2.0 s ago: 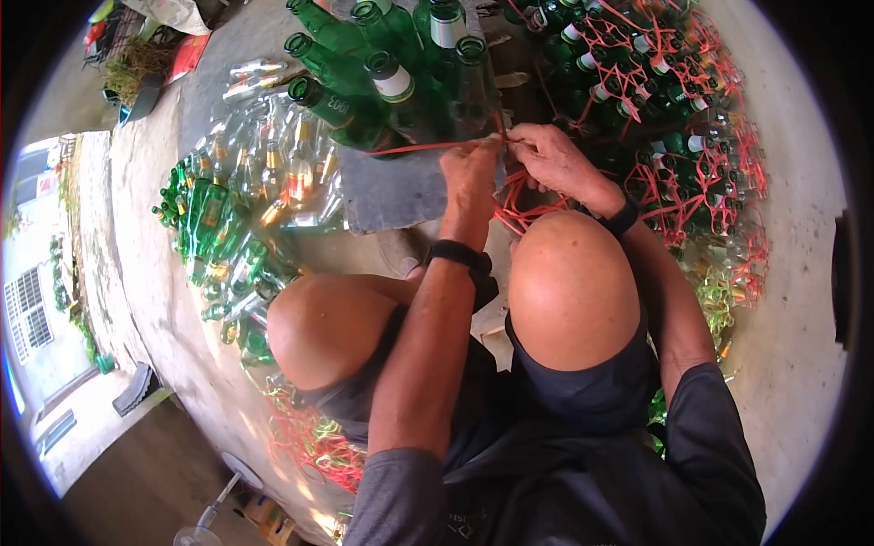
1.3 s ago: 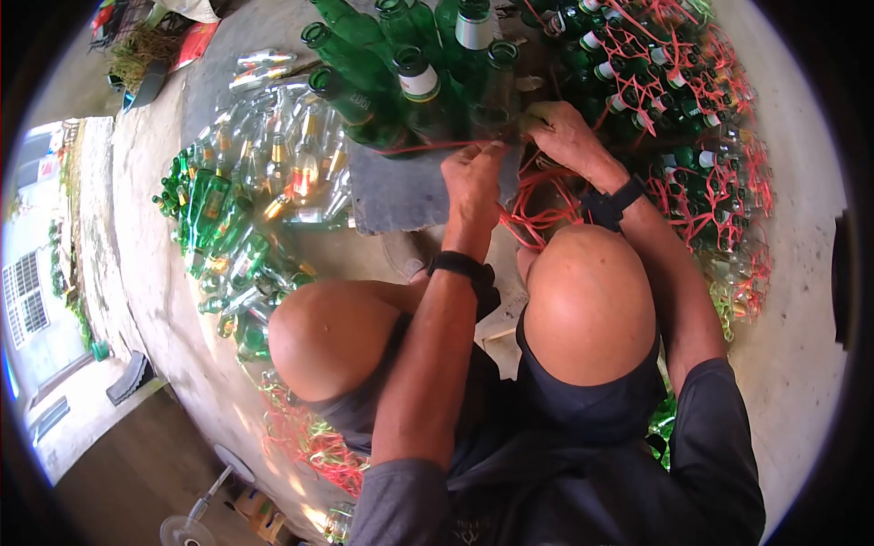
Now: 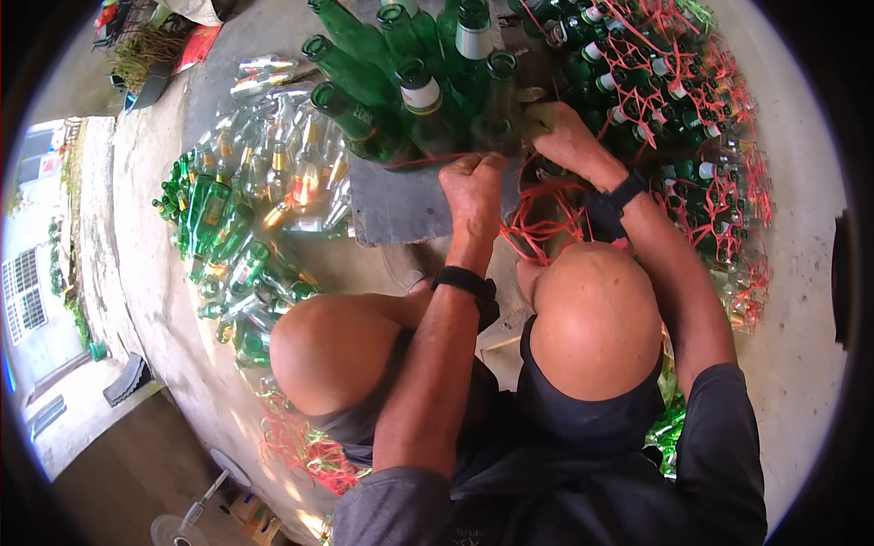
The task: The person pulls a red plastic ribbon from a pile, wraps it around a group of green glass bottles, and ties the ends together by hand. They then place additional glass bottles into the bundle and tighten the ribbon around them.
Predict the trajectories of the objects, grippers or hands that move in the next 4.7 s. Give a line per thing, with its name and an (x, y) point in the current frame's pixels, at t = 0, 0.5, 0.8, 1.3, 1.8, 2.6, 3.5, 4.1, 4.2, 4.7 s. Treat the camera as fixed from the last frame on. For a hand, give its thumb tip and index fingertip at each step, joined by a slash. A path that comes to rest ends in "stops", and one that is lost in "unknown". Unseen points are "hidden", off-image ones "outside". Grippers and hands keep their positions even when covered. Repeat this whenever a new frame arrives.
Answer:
left hand: (499, 154)/(500, 158) (501, 158)/(503, 157) (506, 158)/(513, 160) (511, 161)/(517, 163) (512, 160)/(515, 171) (500, 163)/(505, 163) (498, 164)/(508, 173) (497, 164)/(490, 156) (497, 162)/(502, 158) (505, 169)/(503, 160)
right hand: (528, 123)/(527, 126) (535, 146)/(535, 158) (532, 170)/(531, 182) (536, 182)/(532, 198) (510, 151)/(508, 160) (513, 147)/(515, 144) (508, 153)/(507, 164) stops

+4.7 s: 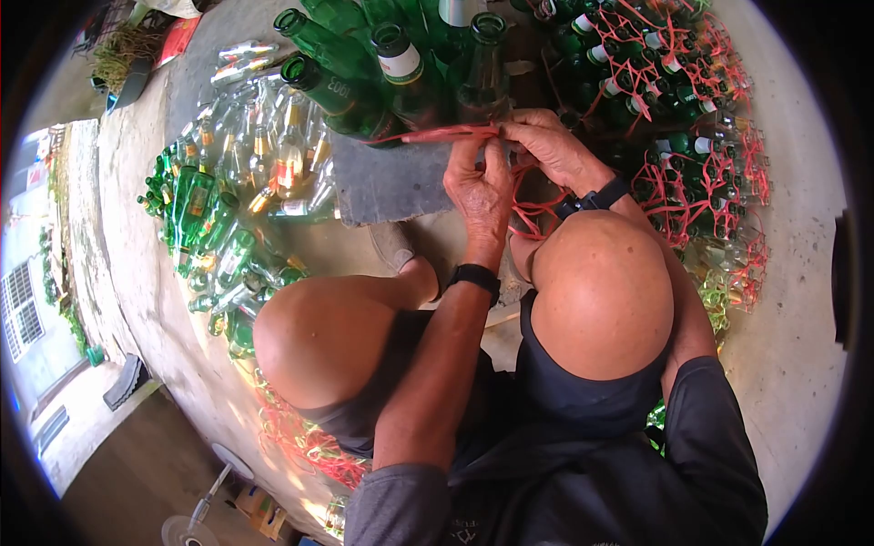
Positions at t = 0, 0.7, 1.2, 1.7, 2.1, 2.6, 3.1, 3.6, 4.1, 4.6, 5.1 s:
right hand: (500, 125)/(501, 136) (503, 129)/(495, 136) (503, 129)/(495, 138) (502, 124)/(496, 137) (504, 126)/(494, 135) (499, 128)/(492, 133) (504, 124)/(497, 133) (500, 127)/(495, 130) (491, 142)/(493, 131) (501, 124)/(500, 128) (491, 127)/(495, 133)

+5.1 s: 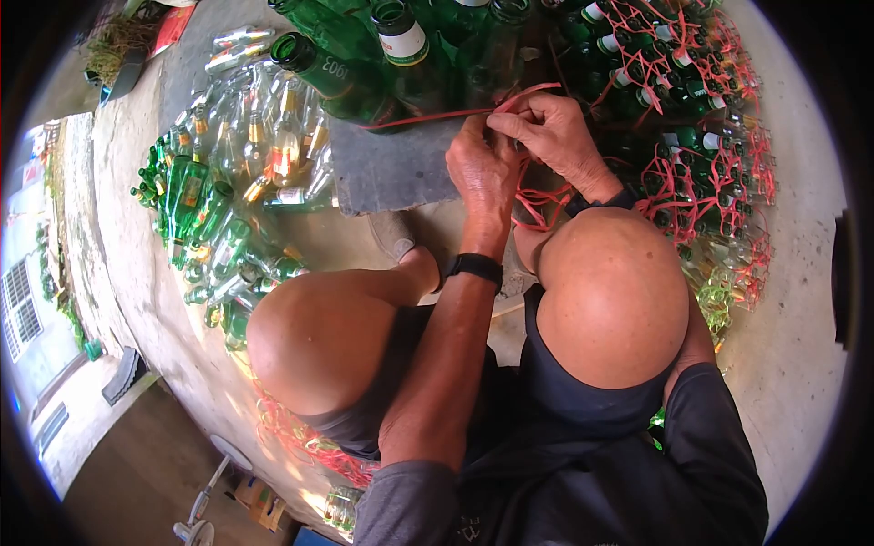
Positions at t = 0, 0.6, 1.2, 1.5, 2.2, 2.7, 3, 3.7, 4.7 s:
red plastic ribbon: (492, 112) (501, 109) stops
left hand: (502, 121)/(495, 127) (504, 119)/(504, 123) (498, 114)/(510, 125) (503, 114)/(513, 126) unknown
right hand: (500, 113)/(505, 119) (516, 103)/(514, 115) (523, 97)/(515, 114) (522, 96)/(514, 108) (527, 97)/(531, 108) (533, 110)/(542, 125) (536, 111)/(543, 125) (537, 119)/(521, 114) (517, 115)/(507, 121)

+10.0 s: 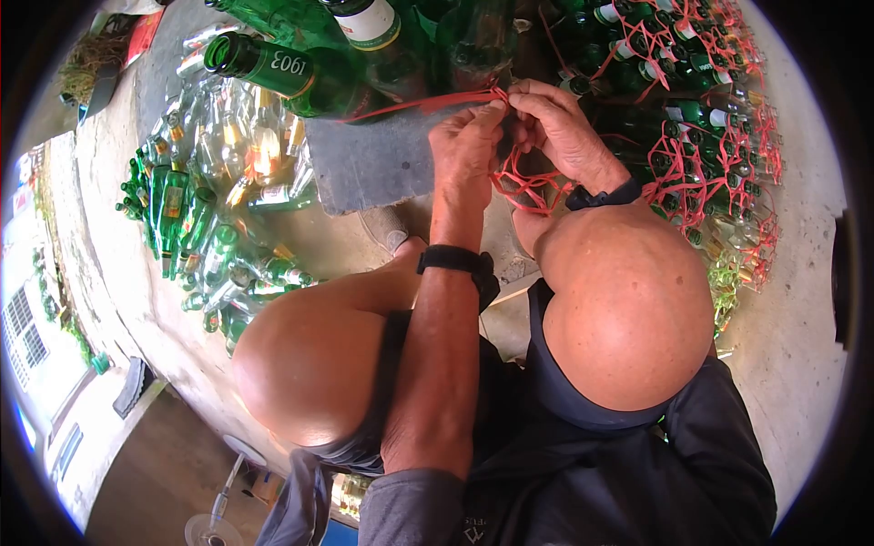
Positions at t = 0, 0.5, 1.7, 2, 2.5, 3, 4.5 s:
red plastic ribbon: (497, 94) (497, 94) (498, 91) (497, 91) (496, 90) (491, 106) (471, 134)
left hand: (495, 105)/(505, 116) (495, 107)/(501, 107) (492, 107)/(500, 117) (487, 108)/(494, 116) (484, 106)/(494, 116) (480, 138)/(493, 156) (358, 27)/outside
right hand: (516, 95)/(509, 102) (515, 86)/(520, 101) (511, 75)/(507, 88) (509, 74)/(508, 88) (508, 71)/(502, 82) (594, 87)/(592, 99) unknown

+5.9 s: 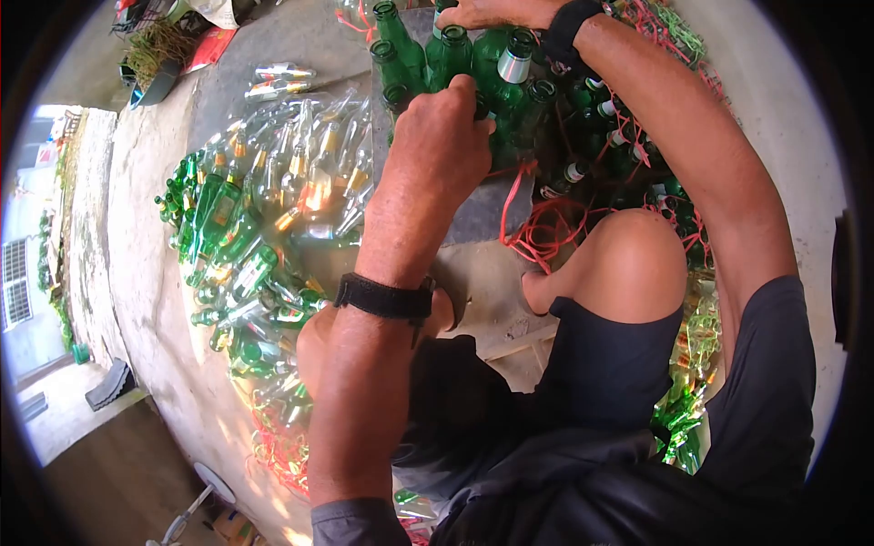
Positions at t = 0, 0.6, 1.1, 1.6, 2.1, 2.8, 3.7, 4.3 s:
left hand: (479, 121)/(465, 99) (480, 138)/(468, 118) (479, 140)/(467, 121) (480, 140)/(467, 119) (482, 141)/(470, 120) (482, 139)/(469, 119) (490, 136)/(469, 118) (485, 136)/(462, 110)
right hand: (449, 12)/(462, 1) (447, 9)/outside (454, 9)/outside (443, 13)/outside (442, 23)/(451, 9) (460, 63)/(467, 45) (458, 74)/(460, 49) (504, 32)/(516, 21)

